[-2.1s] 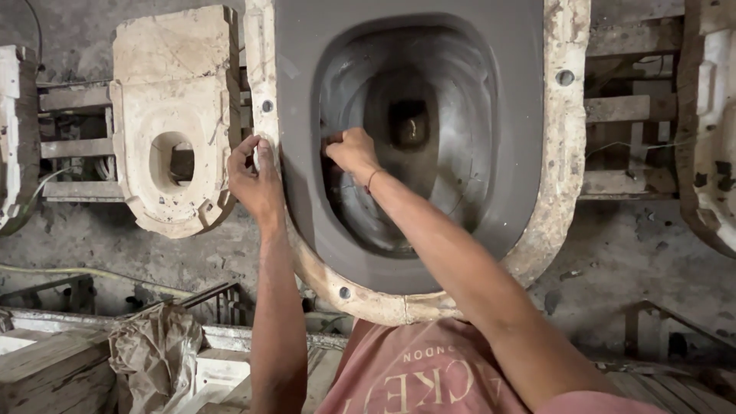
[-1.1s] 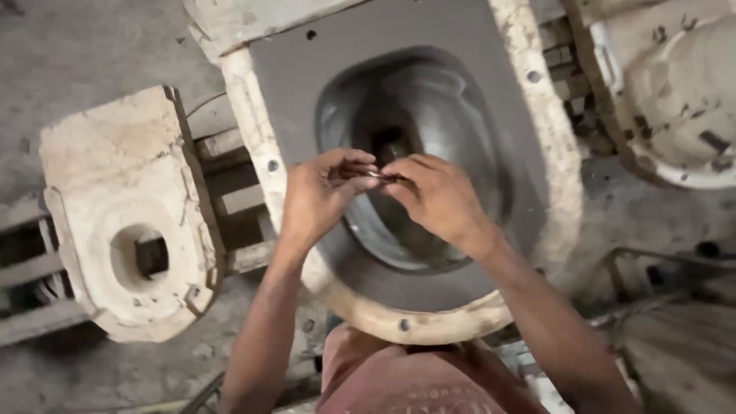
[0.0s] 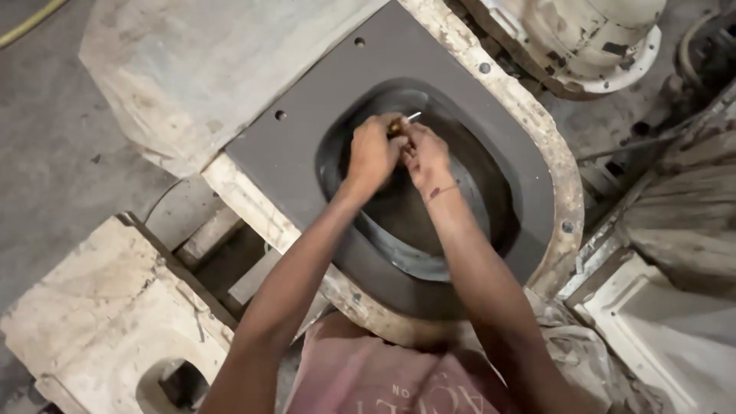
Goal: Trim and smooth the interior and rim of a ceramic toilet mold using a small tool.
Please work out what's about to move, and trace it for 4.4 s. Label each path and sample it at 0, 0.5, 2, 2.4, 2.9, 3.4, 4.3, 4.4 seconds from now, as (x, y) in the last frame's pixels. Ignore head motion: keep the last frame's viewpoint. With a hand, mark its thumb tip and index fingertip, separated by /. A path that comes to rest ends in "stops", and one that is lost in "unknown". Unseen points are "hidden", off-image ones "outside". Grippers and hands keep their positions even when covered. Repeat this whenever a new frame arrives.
small metal trimming tool with yellow end: (406, 121) (404, 115) (407, 101) stops
left hand: (400, 138)/(400, 117) (407, 114)/(404, 111) (404, 101)/(402, 98) stops
right hand: (407, 122)/(405, 123) (420, 115)/(414, 120) (405, 150)/(404, 144) stops

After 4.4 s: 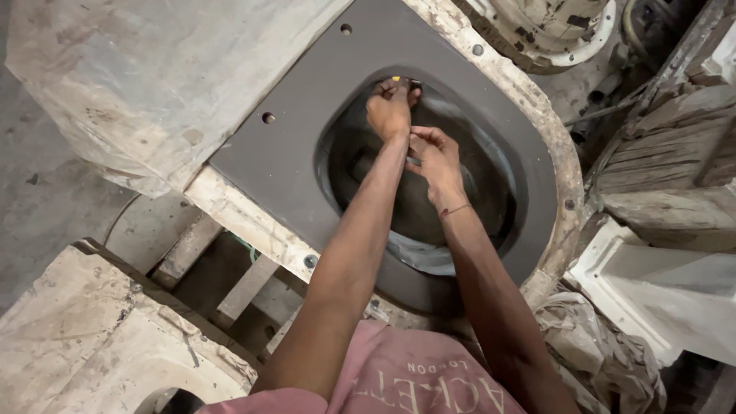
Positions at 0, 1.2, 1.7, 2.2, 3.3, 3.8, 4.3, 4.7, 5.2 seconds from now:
small metal trimming tool with yellow end: (405, 80) (404, 77) (407, 77) (408, 76) (413, 72) (415, 74) (410, 73) (402, 75) (405, 111)
left hand: (403, 81)/(399, 80) (400, 76)/(400, 77) (407, 76)/(402, 79) (406, 77)/(403, 75) (412, 73)/(406, 70) (416, 74)/(408, 73) (411, 73)/(400, 74) (399, 72)/(389, 79) (401, 108)/(379, 109)
right hand: (412, 138)/(408, 133) (416, 134)/(413, 128) (419, 134)/(414, 128) (419, 134)/(415, 127) (425, 128)/(421, 122) (424, 131)/(421, 125) (424, 130)/(419, 125) (423, 130)/(420, 124) (432, 115)/(426, 110)

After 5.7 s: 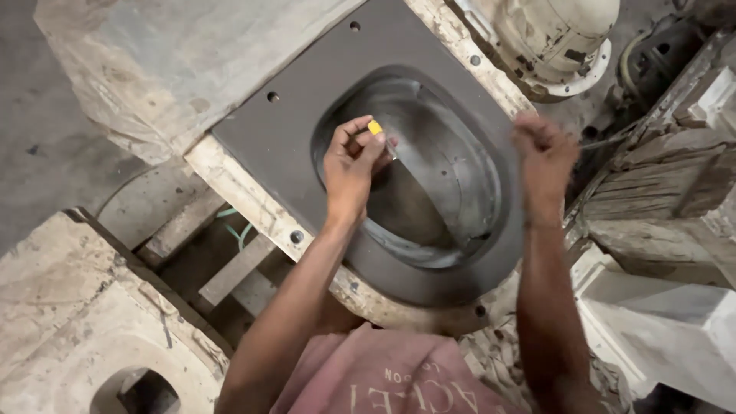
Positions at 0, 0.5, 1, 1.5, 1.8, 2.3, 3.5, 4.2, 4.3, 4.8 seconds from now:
small metal trimming tool with yellow end: (383, 139) (526, 142) (552, 155) (570, 173) (568, 188) (573, 203) (576, 196) stops
left hand: (378, 135)/(371, 121) (525, 150)/(504, 129) (541, 172)/(537, 159) (523, 160)/(513, 157) (510, 176)/(502, 178) (503, 184)/(495, 188) (517, 171)/(508, 178) (521, 171)/(516, 174) stops
right hand: (516, 134)/(518, 120) (528, 147)/(517, 132) (558, 165)/(541, 151) (580, 165)/(557, 170) (580, 183)/(564, 183) (579, 190)/(570, 196) (579, 182)/(576, 192) (568, 185)/(568, 195) (573, 190)/(567, 196) (577, 181)/(572, 186)

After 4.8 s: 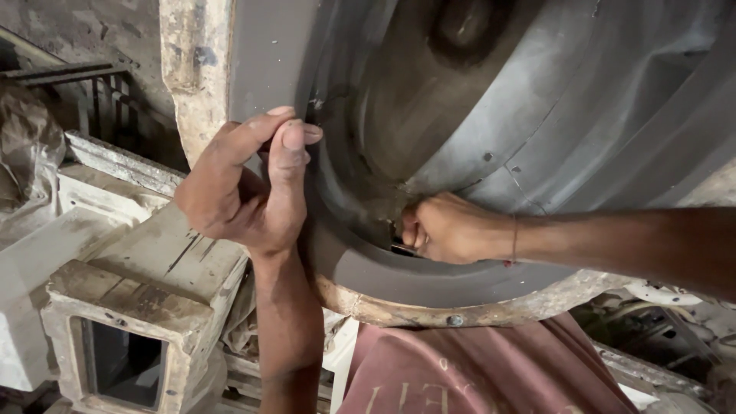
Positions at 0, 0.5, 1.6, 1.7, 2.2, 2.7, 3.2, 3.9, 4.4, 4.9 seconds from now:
small metal trimming tool with yellow end: (403, 247) (402, 249) (398, 248) (398, 249) (404, 255) (402, 256) (399, 258) (403, 244) outside outside
left hand: (289, 117)/(276, 109) (290, 121)/(275, 113) (283, 121)/(264, 111) (283, 117)/(269, 108) (297, 113)/(281, 105) (288, 112)/(276, 101) (282, 109)/(267, 100) (367, 275)/(369, 240) outside outside
right hand: (425, 250)/(418, 245) (423, 247)/(411, 245) (416, 245)/(405, 241) (424, 245)/(405, 242) (420, 250)/(417, 247) (414, 258)/(415, 247) (421, 256)/(427, 261) (404, 278)/(407, 253) outside outside

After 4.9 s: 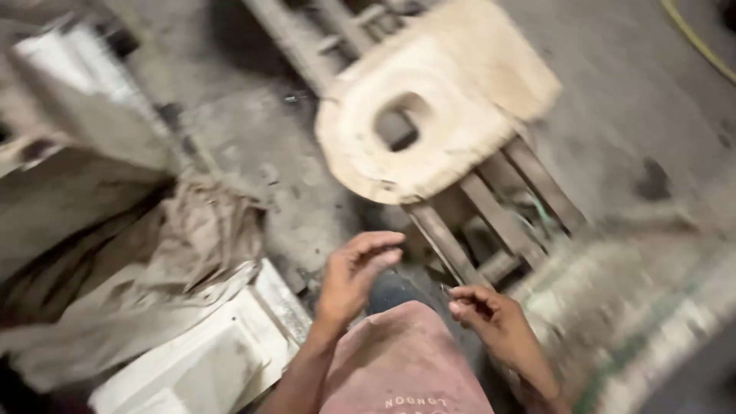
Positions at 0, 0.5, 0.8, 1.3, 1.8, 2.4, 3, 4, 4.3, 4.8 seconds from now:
small metal trimming tool with yellow end: (449, 292) (504, 369) outside outside outside (578, 358) (504, 252) (506, 233) stops
left hand: (390, 253)/(397, 239) (414, 388)/(414, 374) outside outside outside (503, 298)/(504, 277) (507, 190)/(504, 172) (519, 192)/(506, 174) stops
right hand: (459, 307)/(453, 293) (514, 391)/(502, 369) outside outside outside (568, 374)/(566, 356) (496, 261)/(498, 255) (500, 243)/(499, 235) stops

